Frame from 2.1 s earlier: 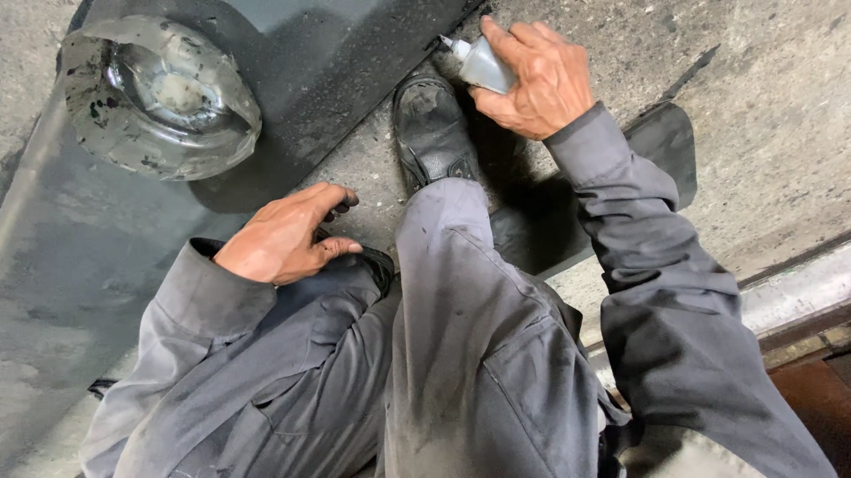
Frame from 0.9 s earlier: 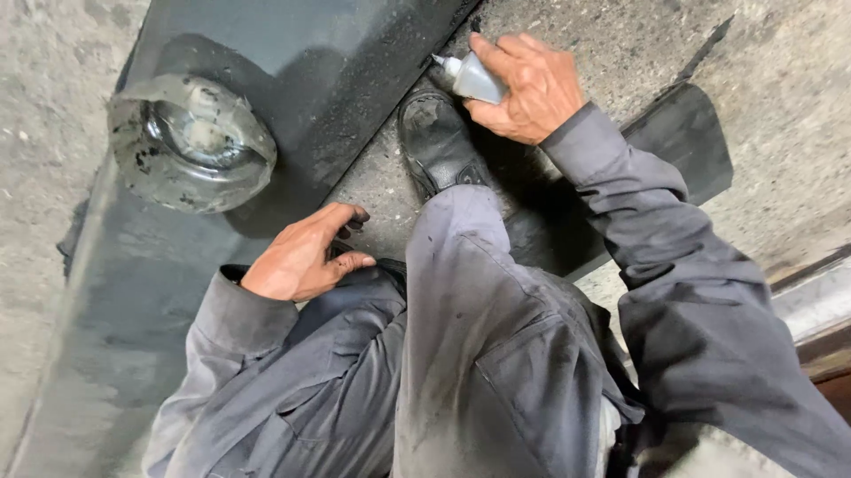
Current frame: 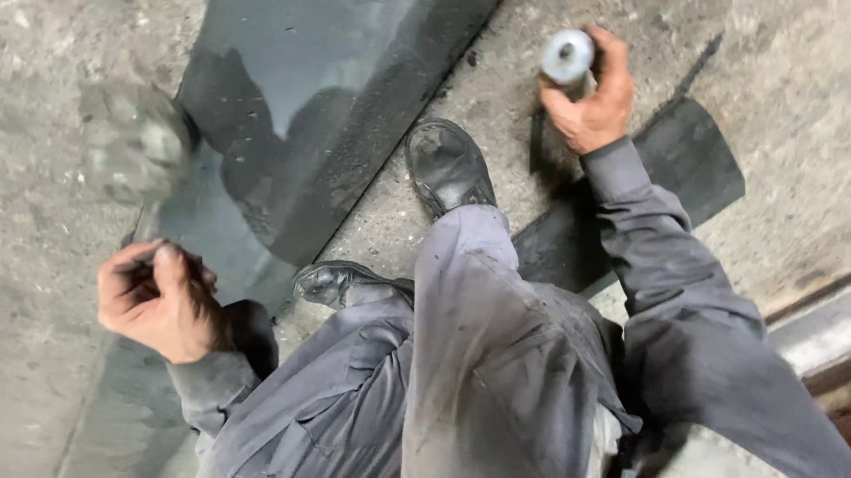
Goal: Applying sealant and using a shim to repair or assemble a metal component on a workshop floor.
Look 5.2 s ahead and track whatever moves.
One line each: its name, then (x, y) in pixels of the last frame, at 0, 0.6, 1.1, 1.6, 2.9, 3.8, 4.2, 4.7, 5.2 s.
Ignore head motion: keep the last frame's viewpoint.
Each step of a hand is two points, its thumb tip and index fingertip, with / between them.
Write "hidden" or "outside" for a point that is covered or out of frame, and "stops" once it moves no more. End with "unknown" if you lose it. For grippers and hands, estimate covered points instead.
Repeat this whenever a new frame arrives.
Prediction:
small white squeeze bottle: (566, 61) (615, 99) (598, 85) stops
cut-off clear plastic container: (137, 142) (137, 142) (242, 184) (357, 232) (300, 186) (178, 301) (192, 307) (196, 334) (196, 334)
left hand: (169, 244)/(164, 251) (104, 197)/(154, 179) (251, 229)/(187, 188) (344, 243)/(320, 198) (268, 221)/(238, 174) (192, 326)/(192, 312) (220, 322)/(215, 325) (120, 357)/(91, 365) (144, 333)/(81, 303)
right hand: (541, 84)/(583, 39) (607, 118)/(649, 81) (361, 220)/(337, 202) (370, 209)/(367, 195) (442, 150)/(446, 92) (395, 151)/(409, 84) (386, 192)/(393, 144) (401, 194)/(423, 142) (503, 182)/(524, 165)

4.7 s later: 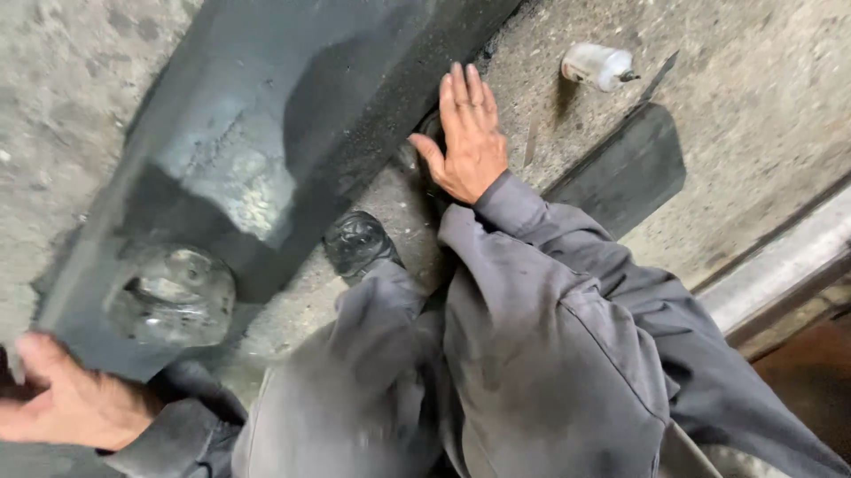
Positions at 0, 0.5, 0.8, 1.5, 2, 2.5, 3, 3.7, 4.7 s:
thin flat metal shim: (531, 143) (530, 133) (529, 127) (528, 115) (524, 112) (525, 112) (525, 111) (525, 117) (374, 170)
left hand: (40, 335)/outside (227, 226)/(138, 171) (271, 239)/(207, 178) (439, 98)/(431, 21) (502, 155)/(506, 101) (480, 129)/(487, 77) (473, 167)/(472, 127) (481, 166)/(479, 129) (354, 175)/(346, 160)
right hand: (415, 138)/(444, 81) (516, 132)/(536, 115) (530, 110)/(549, 104) (523, 130)/(541, 122) (521, 128)/(545, 115) (526, 128)/(545, 113) (527, 128)/(548, 102) (530, 133)/(545, 109) (453, 208)/(452, 139)

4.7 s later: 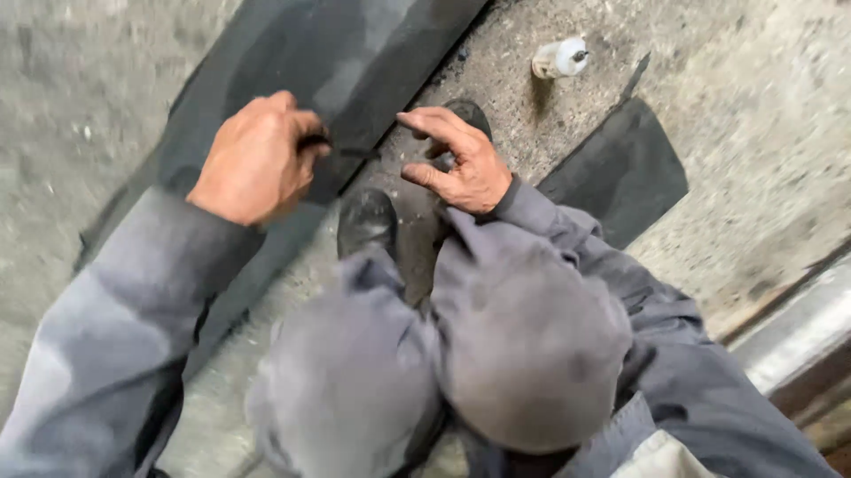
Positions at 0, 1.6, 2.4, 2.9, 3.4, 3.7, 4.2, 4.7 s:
thin flat metal shim: (343, 149) (476, 42) (475, 45) (474, 47) (477, 52) (478, 51) (473, 53) (470, 52)
left hand: (323, 148)/(319, 139) (485, 27)/(474, 27) outside/(406, 12) (451, 13)/(442, 22) (470, 23)/(462, 20) (480, 27)/(475, 15) (474, 27)/(470, 17) (469, 28)/(465, 19)
right hand: (407, 176)/(400, 120) (481, 61)/(478, 65) (494, 57)/(487, 77) (496, 55)/(492, 57) (489, 67)/(491, 63) (480, 69)/(483, 69) stops

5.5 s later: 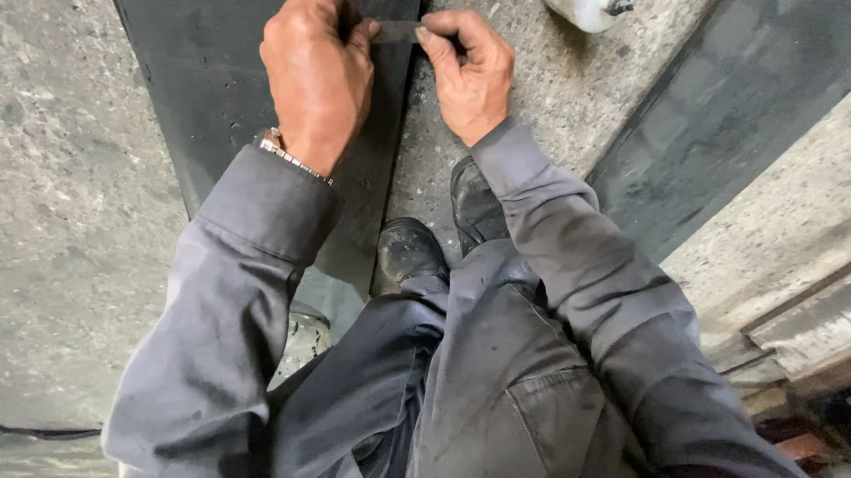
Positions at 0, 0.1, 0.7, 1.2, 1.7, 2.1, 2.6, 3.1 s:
thin flat metal shim: (396, 32) (395, 38) (392, 52) (392, 56) (391, 64) (390, 70) (388, 69) (477, 131)
left hand: (369, 20)/(349, 15) (369, 23)/(349, 14) (366, 43)/(345, 40) (367, 53)/(342, 52) (366, 59)/(342, 61) (365, 64)/(342, 65) (365, 68)/(339, 69) (409, 100)/(366, 24)
right hand: (423, 32)/(429, 27) (421, 39)/(427, 33) (420, 51)/(426, 46) (417, 55)/(424, 51) (418, 60)/(425, 59) (413, 64)/(422, 61) (414, 65)/(423, 62) (526, 141)/(524, 128)

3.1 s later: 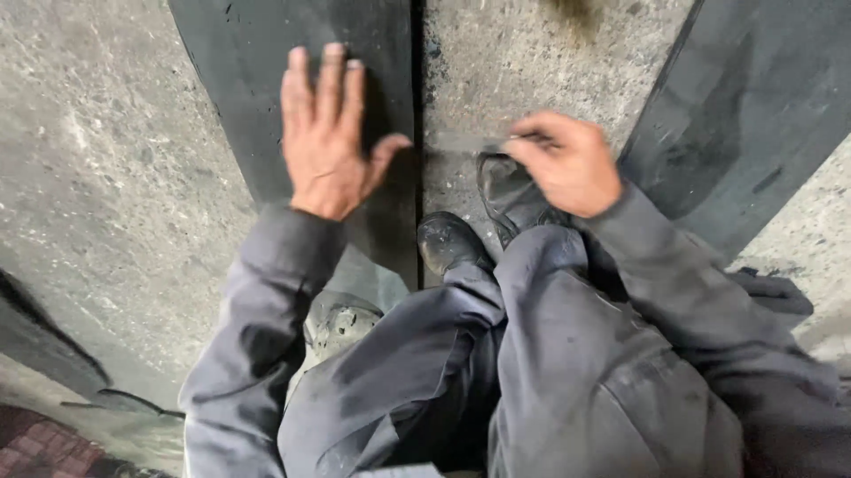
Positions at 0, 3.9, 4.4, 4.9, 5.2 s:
thin flat metal shim: (465, 143) (382, 18) (379, 24) (380, 16) (377, 29)
left hand: (397, 126)/(347, 68) (354, 8)/(344, 13) unknown
right hand: (514, 145)/(512, 132) (407, 10)/(410, 4) (409, 19)/(410, 10) (410, 19)/(413, 11) (407, 24)/(407, 16)

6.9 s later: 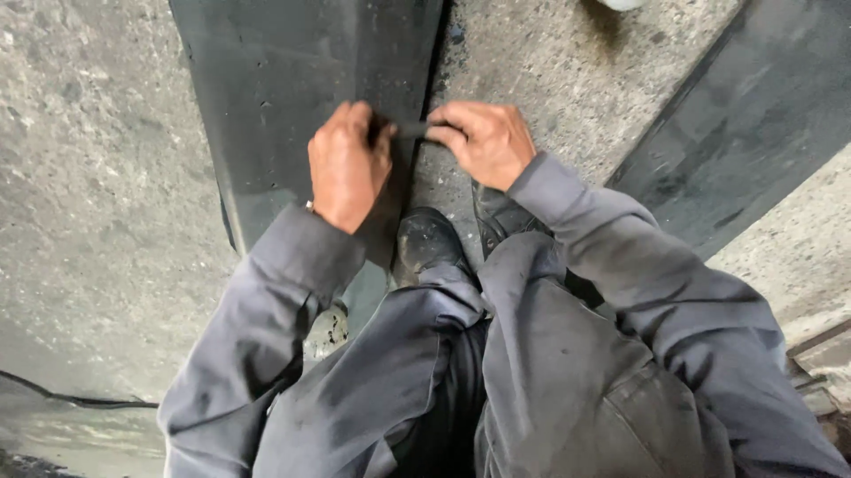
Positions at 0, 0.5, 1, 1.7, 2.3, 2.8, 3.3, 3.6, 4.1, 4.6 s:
thin flat metal shim: (412, 130) (410, 176) (423, 34) outside outside outside outside (410, 36) (414, 60) (493, 91)
left hand: (389, 124)/(372, 126) (409, 188)/(394, 179) (406, 149)/(395, 85) (399, 150)/(402, 99) (399, 152)/(384, 120) (399, 153)/(386, 125) (401, 155)/(386, 129) (399, 156)/(385, 131) (391, 151)/(378, 129) (400, 143)/(400, 95)
right hand: (437, 125)/(437, 114) (424, 190)/(417, 164) (430, 49)/(434, 32) outside outside outside outside (425, 38)/(424, 31) (427, 59)/(425, 54) (508, 96)/(504, 87)

